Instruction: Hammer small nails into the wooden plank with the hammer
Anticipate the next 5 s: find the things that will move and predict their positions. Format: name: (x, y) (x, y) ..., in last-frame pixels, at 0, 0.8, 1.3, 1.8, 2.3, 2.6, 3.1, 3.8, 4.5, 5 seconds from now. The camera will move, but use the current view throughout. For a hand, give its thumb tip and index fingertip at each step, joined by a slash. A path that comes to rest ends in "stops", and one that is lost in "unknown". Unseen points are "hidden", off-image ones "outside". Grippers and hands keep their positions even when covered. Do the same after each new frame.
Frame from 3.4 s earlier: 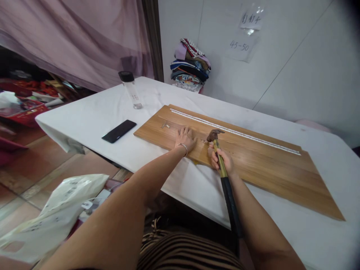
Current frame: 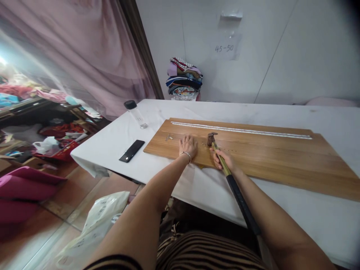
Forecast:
claw hammer with yellow and black handle: (230, 177) (229, 177) (230, 178) (225, 177) (218, 175) (216, 179) (192, 172) (191, 174) stops
left hand: (195, 142)/(195, 141) (195, 142)/(194, 141) (195, 143)/(196, 142) (201, 145)/(205, 149) (222, 146)/(221, 154) (219, 146)/(219, 152) (203, 135)/(203, 145) (206, 143)/(207, 151) stops
right hand: (213, 149)/(210, 150) (214, 150)/(211, 150) (215, 150)/(211, 150) (216, 148)/(213, 149) (220, 145)/(213, 148) (220, 145)/(209, 145) (237, 138)/(233, 134) (242, 145)/(245, 143) stops

